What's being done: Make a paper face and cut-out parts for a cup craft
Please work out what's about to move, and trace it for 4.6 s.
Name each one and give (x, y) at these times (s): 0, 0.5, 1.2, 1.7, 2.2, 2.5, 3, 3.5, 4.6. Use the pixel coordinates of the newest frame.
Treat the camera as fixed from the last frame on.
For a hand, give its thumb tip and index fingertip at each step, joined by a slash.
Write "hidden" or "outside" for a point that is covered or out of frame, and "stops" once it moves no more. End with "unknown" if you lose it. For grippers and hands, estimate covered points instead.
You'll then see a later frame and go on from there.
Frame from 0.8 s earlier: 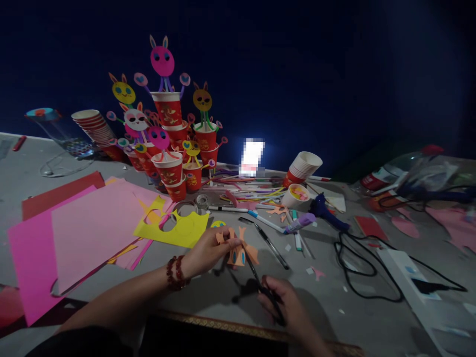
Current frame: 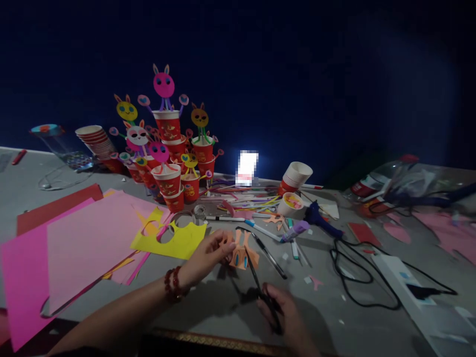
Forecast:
black-handled scissors: (260, 290) (260, 284) (256, 279) (252, 279) (246, 290) (244, 290) (243, 288) (243, 287) (241, 284)
peach paper sheet with cut-outs: (241, 251) (240, 243) (239, 242) (233, 241) (232, 246) (232, 249) (231, 247) stops
left hand: (237, 244)/(231, 247) (244, 264)/(237, 260) (241, 258)/(231, 260) (233, 257)/(230, 258) (233, 260)/(228, 261) (233, 263)/(226, 264) (232, 262)/(226, 263) (233, 261)/(229, 263) (231, 258)/(225, 261)
right hand: (250, 299)/(267, 311) (256, 291)/(263, 305) (250, 288)/(262, 301) (250, 295)/(250, 297) (243, 304)/(243, 302) (239, 301)/(243, 305) (238, 299)/(246, 304) (238, 299)/(245, 308) (237, 294)/(242, 306)

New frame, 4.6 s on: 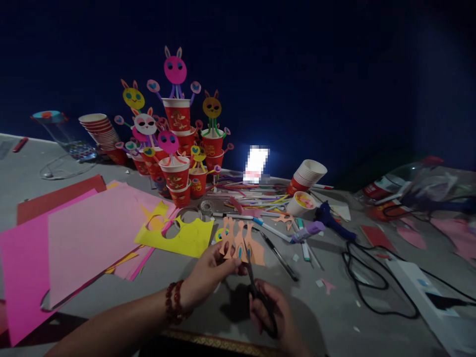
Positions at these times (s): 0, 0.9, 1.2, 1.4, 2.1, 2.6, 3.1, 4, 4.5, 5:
peach paper sheet with cut-outs: (241, 244) (241, 244) (241, 244) (241, 243) (242, 250) (240, 250) stops
left hand: (245, 258)/(237, 261) (242, 258)/(235, 262) (242, 257)/(236, 262) (242, 258)/(238, 263) (232, 243)/(231, 232) (231, 240)/(227, 243) (237, 246)/(230, 253) (238, 247)/(230, 257) stops
right hand: (251, 297)/(254, 309) (251, 297)/(250, 308) (249, 295)/(249, 310) (250, 296)/(249, 306) (246, 301)/(256, 310) (245, 304)/(261, 311) (254, 311)/(255, 313) (257, 306)/(254, 311) stops

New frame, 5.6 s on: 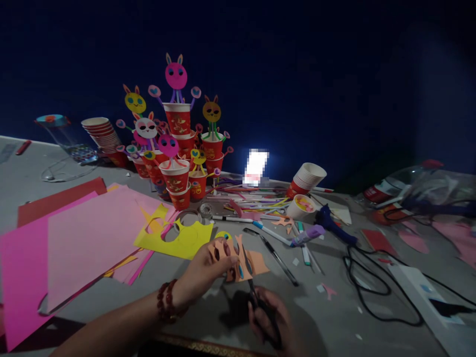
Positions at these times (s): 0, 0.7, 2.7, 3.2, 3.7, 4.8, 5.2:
black-handled scissors: (253, 294) (253, 295) (252, 294) (251, 292) (250, 288) (285, 281) (286, 283)
peach paper sheet with cut-outs: (239, 259) (239, 260) (240, 261) (241, 261) (240, 260) (231, 247) (231, 247)
left hand: (237, 254)/(226, 266) (238, 256)/(230, 267) (243, 261)/(238, 269) (242, 259)/(237, 266) (238, 256)/(234, 261) (242, 277)/(245, 270) (248, 283)/(243, 283)
right hand: (255, 305)/(250, 312) (254, 304)/(251, 314) (249, 301)/(251, 319) (249, 295)/(246, 313) (245, 294)/(246, 309) (271, 289)/(276, 286) (272, 289)/(276, 289)

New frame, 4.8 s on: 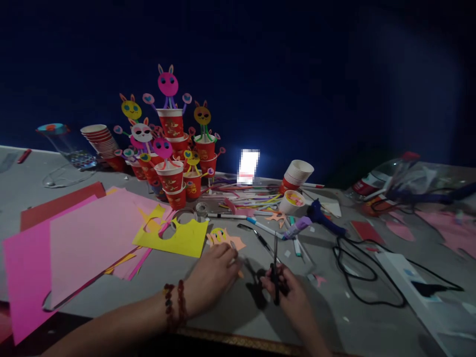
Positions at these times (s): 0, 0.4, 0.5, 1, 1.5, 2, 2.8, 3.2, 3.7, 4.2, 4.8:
black-handled scissors: (275, 270) (276, 271) (276, 271) (278, 269) (277, 270) (270, 270) (274, 270) (275, 270) (277, 269) (246, 260) (254, 244)
left hand: (236, 268)/(238, 262) (241, 275)/(238, 274) (243, 276)/(238, 276) (244, 287)/(241, 284) (249, 287)/(245, 286) (244, 276)/(238, 276) (242, 272)/(241, 271) (243, 270)/(242, 270) (243, 276)/(243, 278) (219, 295)/(230, 282) (225, 262)/(227, 261)
right hand: (262, 277)/(268, 276) (263, 277)/(268, 278) (263, 277)/(268, 277) (264, 277)/(270, 277) (263, 277)/(269, 276) (259, 278)/(265, 276) (261, 276)/(267, 277) (261, 277)/(268, 277) (261, 277)/(269, 277) (228, 283)/(231, 267) (233, 257)/(242, 247)

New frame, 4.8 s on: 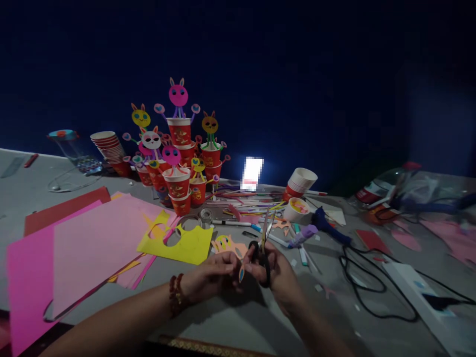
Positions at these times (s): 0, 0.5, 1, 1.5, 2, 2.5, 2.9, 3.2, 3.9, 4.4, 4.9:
black-handled scissors: (263, 253) (264, 251) (256, 273) (253, 285) (253, 287) (254, 285) (253, 286) (254, 286) (261, 276) (261, 260) (263, 259)
left hand: (234, 271)/(235, 270) (244, 267)/(240, 271) (242, 264)/(236, 273) (244, 268)/(237, 278) (244, 271)/(236, 279) (243, 267)/(237, 276) (243, 269)/(236, 276) (242, 267)/(236, 275) (243, 264)/(236, 272) (239, 258)/(235, 266) (242, 271)/(235, 273)
right hand: (242, 266)/(250, 256) (246, 263)/(254, 257) (250, 279)/(254, 288) (250, 299)/(258, 308) (247, 304)/(260, 307) (248, 300)/(261, 306) (248, 301)/(263, 306) (248, 302)/(263, 307) (248, 290)/(258, 288) (239, 268)/(247, 263) (240, 269)/(251, 264)

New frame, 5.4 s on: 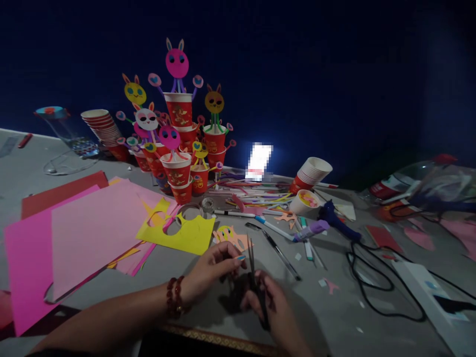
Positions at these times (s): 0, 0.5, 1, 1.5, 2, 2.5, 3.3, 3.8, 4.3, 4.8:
black-handled scissors: (254, 279) (246, 276) (245, 274) (246, 274) (250, 277) (258, 291) (258, 292) (260, 291) (275, 272) (287, 257)
small peach and blue paper ear: (242, 259) (240, 256) (239, 255) (240, 256) (237, 255) (242, 268) (242, 269) (243, 270) (247, 280) hidden
left hand: (243, 260)/(237, 262) (242, 260)/(233, 261) (242, 259)/(233, 261) (242, 260)/(234, 263) (240, 257)/(232, 260) (247, 270)/(236, 269) (248, 271)/(236, 269) (248, 273)/(237, 271) (248, 285)/(245, 279) (231, 255)/(234, 259)
right hand: (243, 288)/(246, 286) (238, 289)/(240, 291) (236, 286)/(238, 291) (236, 286)/(237, 292) (241, 287)/(245, 299) (252, 311)/(262, 317) (254, 311)/(263, 317) (253, 307)/(264, 315) unknown

